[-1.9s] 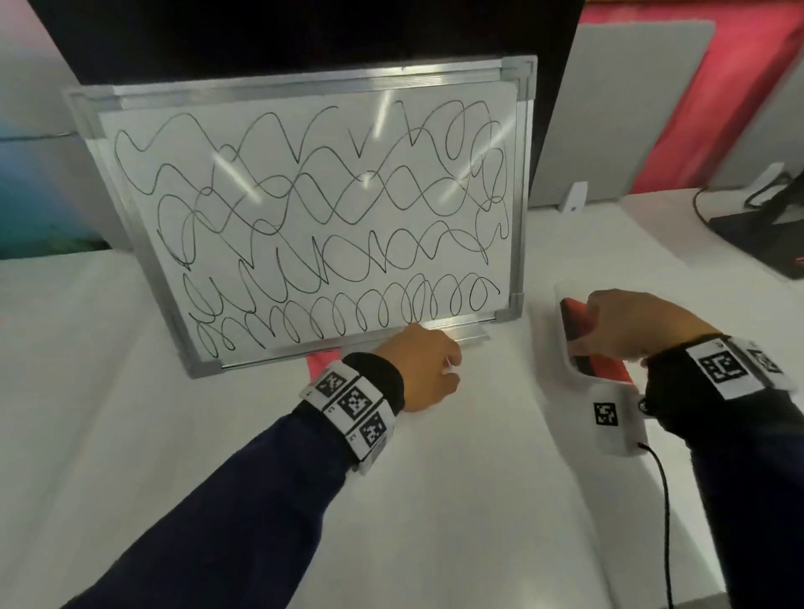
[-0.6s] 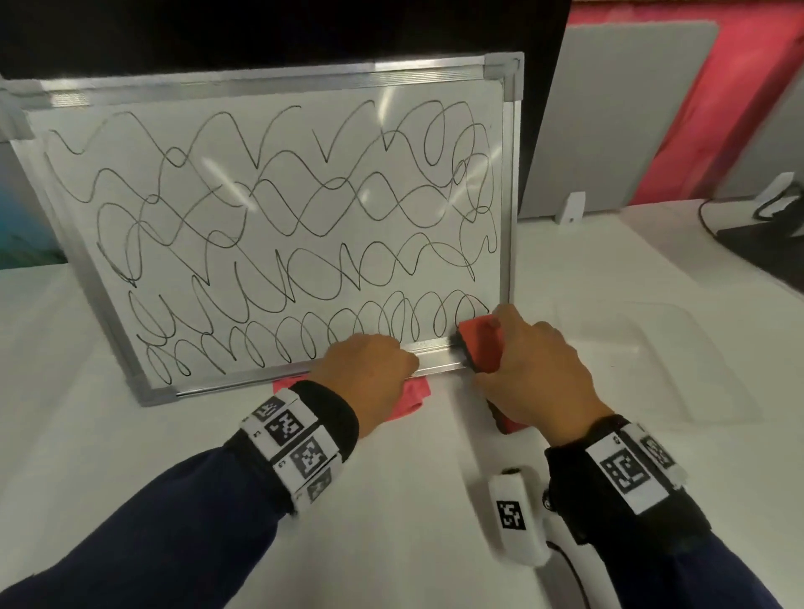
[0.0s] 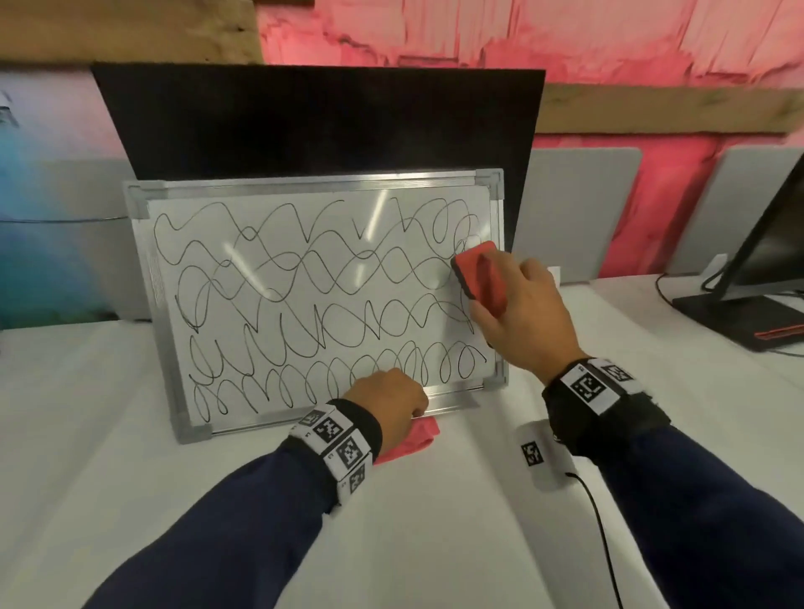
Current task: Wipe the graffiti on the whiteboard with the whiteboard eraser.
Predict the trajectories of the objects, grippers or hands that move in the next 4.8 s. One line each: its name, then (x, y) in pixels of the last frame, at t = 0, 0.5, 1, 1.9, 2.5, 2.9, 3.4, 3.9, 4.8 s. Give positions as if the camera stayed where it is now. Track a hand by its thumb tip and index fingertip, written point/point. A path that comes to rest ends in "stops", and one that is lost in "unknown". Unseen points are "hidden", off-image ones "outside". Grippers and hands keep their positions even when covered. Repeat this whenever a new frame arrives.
red whiteboard eraser: (484, 281) (477, 274) (475, 290) (484, 333) (497, 354) (500, 356) (494, 358) (480, 363) (479, 365)
left hand: (427, 425)/(415, 419) (415, 419)/(420, 415) (412, 418)/(420, 415) (414, 419)/(419, 418) (411, 418)/(421, 416) stops
right hand: (470, 304)/(485, 256) (461, 279)/(478, 241) (458, 295)/(475, 252) (464, 329)/(483, 295) (503, 376)/(492, 329) (521, 358)/(493, 328) (517, 364)/(487, 332) (500, 373)/(468, 335) (500, 372)/(470, 340)

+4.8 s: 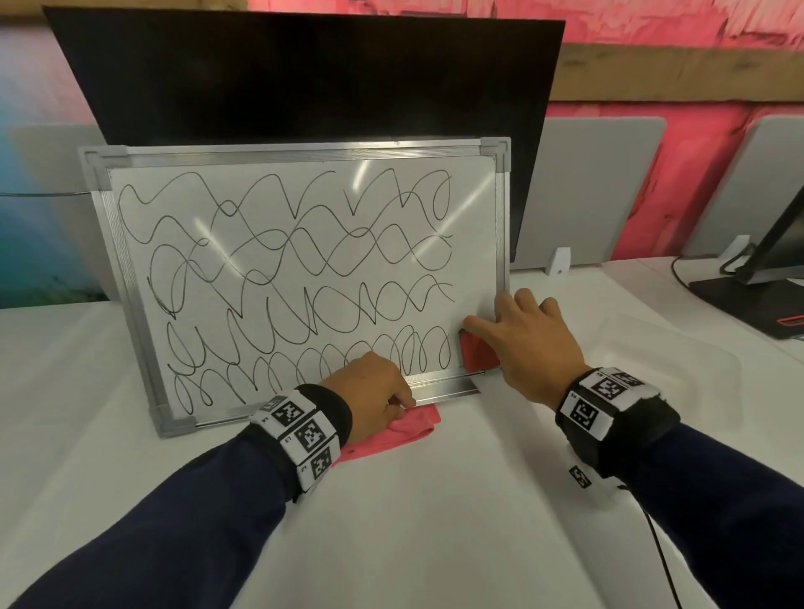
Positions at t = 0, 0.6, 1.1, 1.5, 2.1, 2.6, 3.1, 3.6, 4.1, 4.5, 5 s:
red whiteboard eraser: (484, 350) (487, 347) (465, 236) (458, 197) (445, 220) (440, 215) (460, 309) (462, 340) (461, 347) (456, 355) (446, 359)
left hand: (404, 405)/(417, 397) (399, 405)/(413, 397) (398, 403)/(413, 401) (393, 403)/(410, 406) (382, 403)/(397, 407) (375, 417)/(385, 405) (369, 409)/(392, 398) (362, 408)/(389, 401) (358, 391)/(370, 386) (251, 306)/(212, 251) (121, 286)/(102, 286)
right hand: (506, 358)/(474, 323) (504, 362)/(476, 319) (451, 261)/(465, 215) (442, 221)/(457, 171) (425, 225)/(444, 183) (419, 220)/(436, 178) (453, 330)/(446, 283) (470, 366)/(442, 324) (479, 372)/(436, 338) (470, 380)/(428, 351) (453, 384)/(414, 355)

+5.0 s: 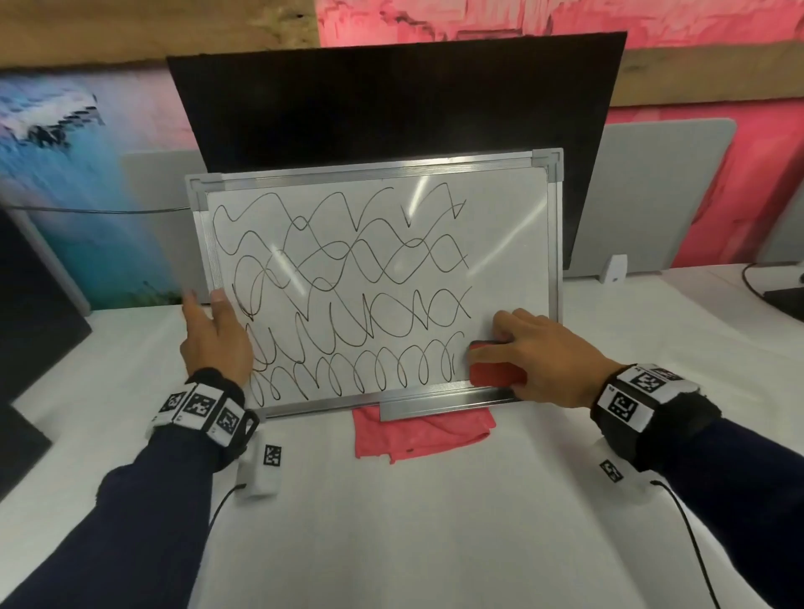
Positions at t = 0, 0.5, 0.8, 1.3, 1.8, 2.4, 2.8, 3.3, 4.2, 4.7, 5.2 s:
red whiteboard eraser: (501, 365) (499, 364) (479, 366) (498, 363) (508, 364) (503, 355) (474, 310) (455, 251) (467, 223) (473, 246) (481, 286)
left hand: (215, 291)/(195, 291) (201, 294)/(233, 314) (204, 294)/(240, 321) (204, 293)/(240, 321) (203, 294)/(237, 318) (203, 293)/(237, 314) (203, 294)/(238, 315) (202, 294)/(235, 315) (197, 292)/(240, 316) stops
right hand: (508, 390)/(469, 360) (513, 389)/(476, 366) (489, 385)/(454, 368) (519, 382)/(479, 368) (518, 388)/(480, 368) (511, 382)/(479, 354) (478, 334)/(453, 292) (444, 279)/(444, 230) (450, 222)/(463, 177) (468, 276)/(463, 225) (483, 312)/(467, 267)

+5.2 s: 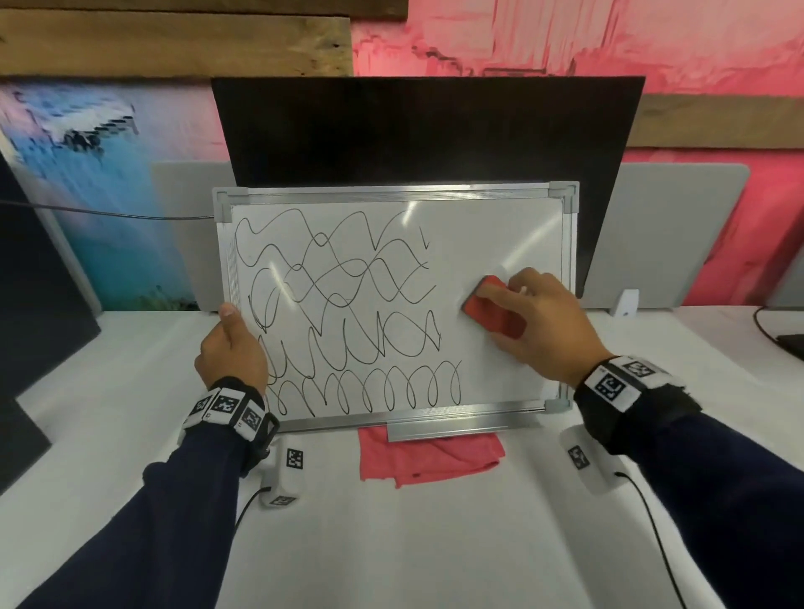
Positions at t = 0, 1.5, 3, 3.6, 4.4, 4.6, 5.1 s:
red whiteboard eraser: (496, 311) (483, 391) (432, 294) (432, 247) (415, 233) (408, 232) (454, 270)
left hand: (219, 302)/(255, 327) (217, 303)/(255, 329) (214, 302)/(242, 313) (216, 304)/(237, 312) (212, 304)/(242, 317) (210, 303)/(247, 324) (214, 304)/(253, 330)
right hand: (497, 338)/(483, 292) (490, 417)/(461, 394) (433, 325)/(414, 279) (431, 279)/(419, 233) (415, 264)/(407, 218) (408, 262)/(400, 217) (457, 297)/(440, 254)

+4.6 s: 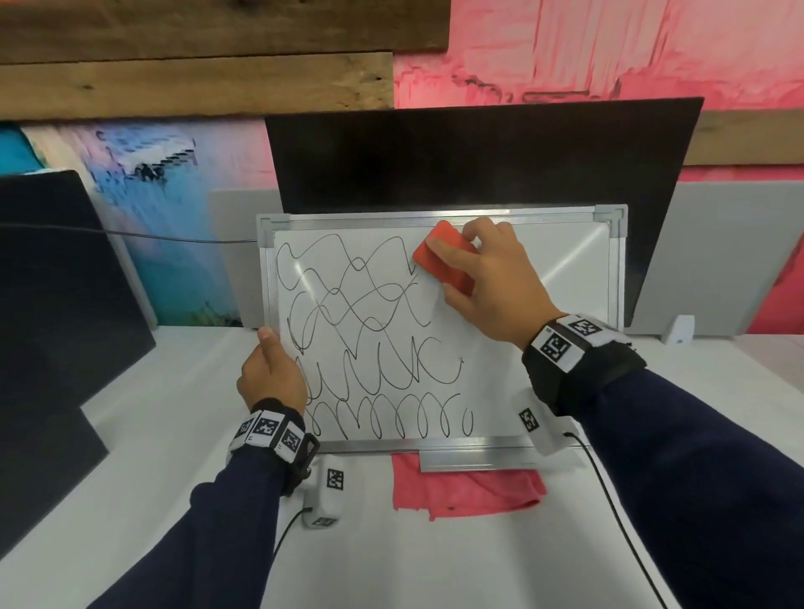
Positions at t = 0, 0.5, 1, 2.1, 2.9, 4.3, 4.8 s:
red whiteboard eraser: (446, 257) (492, 296) (513, 370) (512, 422) (462, 423) (418, 363) (400, 301)
right hand: (446, 287)/(438, 242) (495, 323)/(478, 279) (525, 400)/(493, 364) (522, 455)/(489, 430) (477, 451)/(441, 430) (421, 383)/(396, 356) (401, 324)/(393, 281)

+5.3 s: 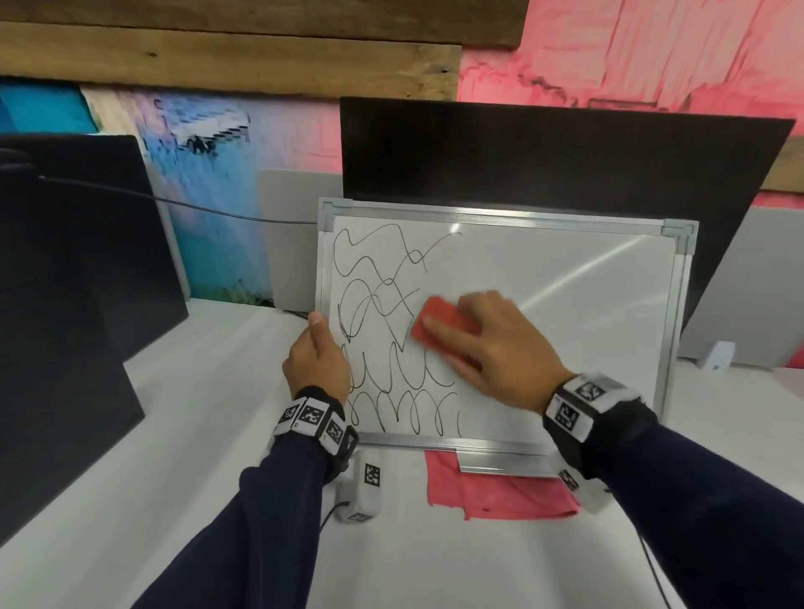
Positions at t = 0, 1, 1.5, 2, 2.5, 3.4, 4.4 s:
red whiteboard eraser: (446, 330) (502, 419) (452, 422) (428, 391) (424, 380) (434, 275) (402, 254)
left hand: (308, 312)/(330, 322) (308, 309)/(334, 326) (305, 312)/(331, 324) (309, 311)/(336, 337) (305, 314)/(330, 323) (307, 313)/(339, 336) (304, 316)/(330, 326)
right hand: (447, 347)/(434, 312) (513, 442)/(481, 424) (460, 443)/(428, 426) (432, 417)/(403, 395) (433, 400)/(400, 375) (428, 303)/(424, 256) (398, 281)/(402, 243)

